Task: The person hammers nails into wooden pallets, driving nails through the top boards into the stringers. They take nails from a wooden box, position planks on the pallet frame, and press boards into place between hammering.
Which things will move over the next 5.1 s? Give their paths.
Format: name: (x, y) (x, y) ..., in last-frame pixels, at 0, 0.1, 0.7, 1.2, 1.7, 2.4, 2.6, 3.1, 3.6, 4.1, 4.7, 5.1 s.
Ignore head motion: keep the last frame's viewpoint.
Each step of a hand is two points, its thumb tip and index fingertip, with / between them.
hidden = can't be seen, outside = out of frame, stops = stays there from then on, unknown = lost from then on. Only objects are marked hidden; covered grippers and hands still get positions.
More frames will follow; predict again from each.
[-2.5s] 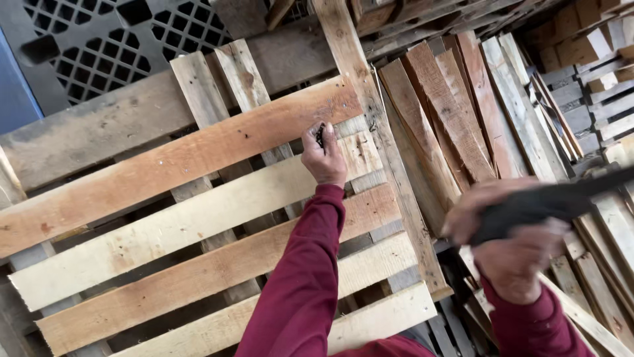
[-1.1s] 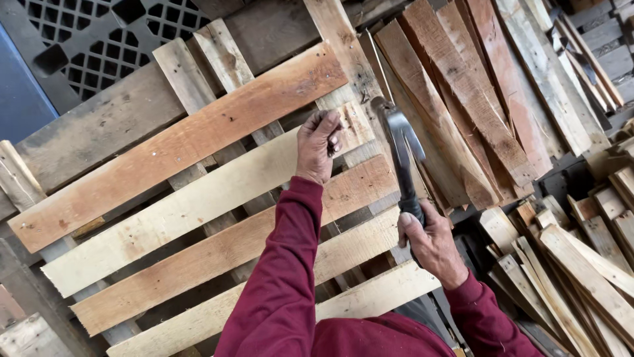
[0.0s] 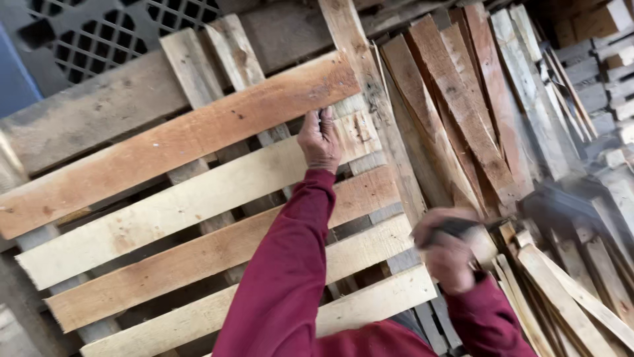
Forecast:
claw hammer with black grip: (500, 220) (404, 185) (518, 187) (442, 175) (430, 197) (416, 227) (448, 234) (429, 259) (420, 248) (406, 243) (485, 215) (432, 224)
handful of nails: (321, 119) (323, 120) (320, 117) (320, 117) (346, 181) (364, 176) (355, 175) (341, 179) (340, 177) stops
left hand: (323, 110)/(323, 111) (328, 107)/(326, 108) (325, 109)/(318, 101) (328, 104)/(326, 110) (362, 173)/(359, 172) (381, 176)/(381, 174) (372, 177)/(370, 171) (361, 178)/(355, 177) (359, 177)/(353, 173) (355, 172)/(350, 166) (339, 172)/(334, 166) (340, 167)/(337, 167)
right hand: (434, 238)/(419, 230) (411, 209)/(406, 224) (500, 217)/(477, 216) (437, 222)/(429, 227) (431, 236)/(425, 239) (422, 262)/(417, 266) (443, 276)/(434, 278) (428, 294)/(421, 301) (409, 277)/(396, 287) (409, 277)/(402, 289) (483, 267)/(468, 268) (437, 250)/(431, 264)

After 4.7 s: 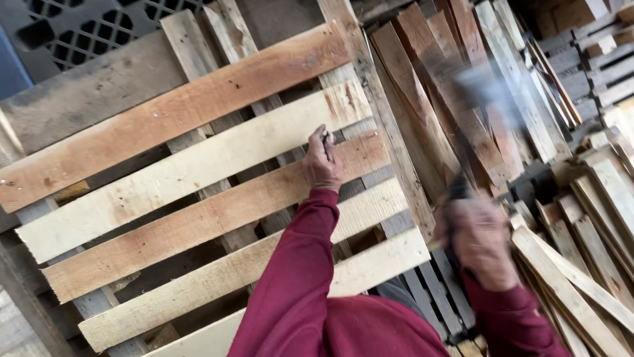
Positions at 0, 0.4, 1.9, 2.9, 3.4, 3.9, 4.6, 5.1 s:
claw hammer with black grip: (466, 159) (420, 182) (413, 209) (550, 213) (619, 233) (538, 191) (415, 167) (415, 165)
handful of nails: (325, 140) (326, 142) (354, 158) (337, 145) (338, 144) (334, 141) (317, 219) (317, 218)
pale rough-sawn plank: (243, 269) (243, 269) (243, 269) (243, 269) (243, 269) (243, 269) (264, 263) (264, 263)
left hand: (329, 136)/(324, 132) (330, 133)/(327, 133) (369, 159)/(367, 154) (342, 134)/(340, 133) (342, 136)/(340, 134) (340, 135)/(338, 135) (331, 216)/(320, 206) (329, 220)/(322, 217)
right hand: (466, 207)/(453, 212) (425, 206)/(420, 221) (411, 241)/(407, 244) (519, 225)/(483, 226) (572, 276)/(523, 240) (486, 255)/(464, 241) (405, 213)/(414, 206) (401, 209)/(411, 204)

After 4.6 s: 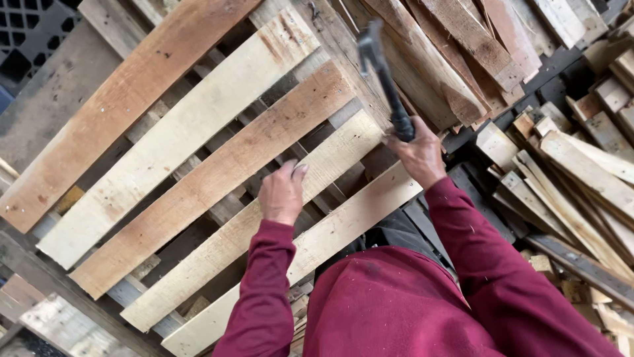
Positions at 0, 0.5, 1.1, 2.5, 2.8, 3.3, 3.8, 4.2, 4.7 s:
claw hammer with black grip: (387, 84) (389, 82) (398, 78) (405, 213) (398, 212) (404, 204) (431, 177) (521, 163) (585, 217)
handful of nails: (294, 169) (295, 168) (291, 175) (319, 223) (325, 197) (344, 122) (352, 123) (350, 119) (328, 115)
left hand: (306, 162)/(295, 156) (307, 167)/(301, 166) (286, 158)/(298, 154) (325, 206)/(329, 209) (328, 176)/(335, 180) (360, 122)/(359, 117) (370, 124)/(368, 117) (353, 118)/(355, 103) (333, 108)/(333, 101)
right hand: (386, 139)/(397, 130) (384, 137)/(395, 128) (391, 138)/(404, 131) (380, 243)/(386, 244) (376, 241)/(382, 245) (397, 239)/(395, 240) (415, 223)/(408, 222) (466, 216)/(447, 205) (549, 253)/(507, 220)

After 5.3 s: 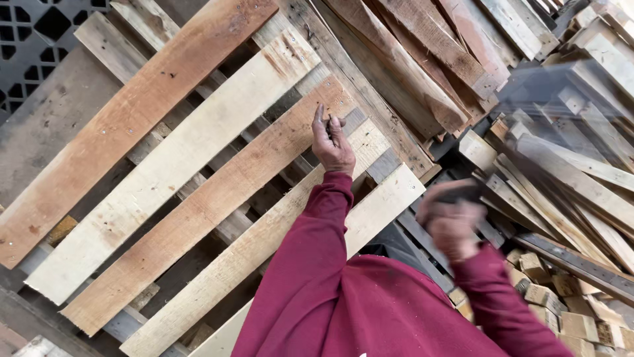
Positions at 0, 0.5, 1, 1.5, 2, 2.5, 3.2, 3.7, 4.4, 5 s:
claw hammer with black grip: (485, 178) (405, 191) (401, 194) (419, 184) (421, 182) (434, 182) (405, 192) (242, 158) (174, 210) (145, 233)
handful of nails: (329, 126) (338, 135) (356, 147) (336, 136) (337, 132) (339, 128) (292, 215) (260, 256) (96, 310) (43, 268)
left hand: (334, 119)/(326, 108) (356, 129)/(353, 130) (375, 148)/(373, 140) (343, 131)/(337, 123) (340, 127)/(337, 121) (341, 124)/(338, 120) (282, 202)/(283, 196) (243, 247)/(243, 245) (71, 311)/(85, 298) (31, 258)/(30, 257)
right hand: (434, 200)/(429, 198) (412, 218)/(407, 228) (410, 228)/(406, 238) (429, 213)/(426, 225) (427, 213)/(424, 226) (435, 209)/(430, 226) (405, 215)/(402, 228) (269, 182)/(277, 182) (184, 223)/(205, 227) (156, 255)/(180, 255)

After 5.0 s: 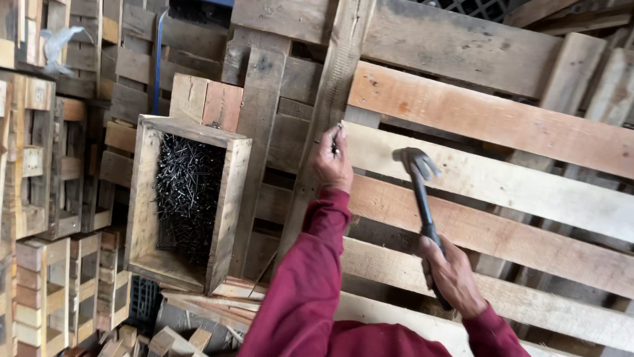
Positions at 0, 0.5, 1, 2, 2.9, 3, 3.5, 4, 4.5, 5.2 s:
claw hammer with black grip: (423, 210) (422, 183) (425, 172) (390, 232) (558, 204) (572, 219) (503, 194) (460, 177) (415, 187) (399, 181)
handful of nails: (336, 142) (336, 146) (333, 151) (308, 172) (319, 155) (314, 156) (312, 156) (311, 156) (322, 160) (331, 148)
left hand: (343, 129)/(339, 125) (348, 135)/(345, 127) (339, 135)/(336, 128) (325, 173)/(321, 164) (327, 142)/(324, 133) (321, 146)/(316, 143) (307, 139)/(310, 149) (296, 128)/(309, 138) (313, 141)/(320, 138) (348, 143)/(345, 133)
right hand: (423, 238)/(420, 249) (426, 227)/(421, 228) (426, 214)/(424, 225) (397, 258)/(394, 264) (505, 210)/(470, 192) (459, 208)/(440, 194) (480, 216)/(456, 189) (412, 203)/(414, 188) (404, 227)/(405, 215) (414, 219)/(412, 222)

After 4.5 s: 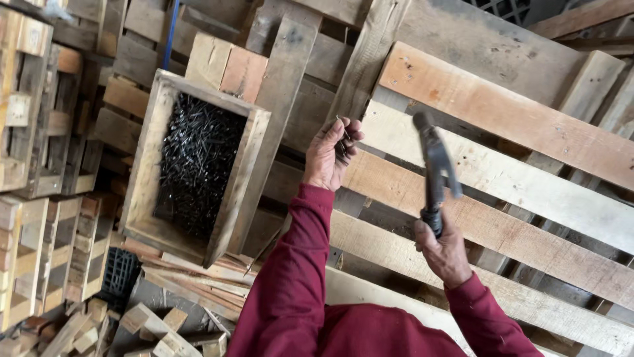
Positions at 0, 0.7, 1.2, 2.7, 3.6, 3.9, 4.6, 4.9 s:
claw hammer with black grip: (434, 183) (419, 175) (468, 150) (425, 181) (419, 206) (399, 198) (437, 209) (428, 216)
handful of nails: (344, 145) (353, 134) hidden (339, 172) (348, 158) (348, 157) (332, 175) (333, 180)
left hand: (337, 125)/(345, 122) (372, 132)/(371, 121) (328, 114)/(331, 116) (331, 152)/(334, 155) (360, 156)/(359, 152) (362, 153)/(361, 152) (350, 172)/(344, 163) (345, 173)/(343, 166)
right hand: (419, 221)/(419, 211) (432, 214)/(426, 217) (467, 192)/(451, 202) (426, 225)/(425, 229) (423, 246)/(420, 253) (409, 231)/(410, 239) (436, 241)/(423, 255) (432, 242)/(425, 264)

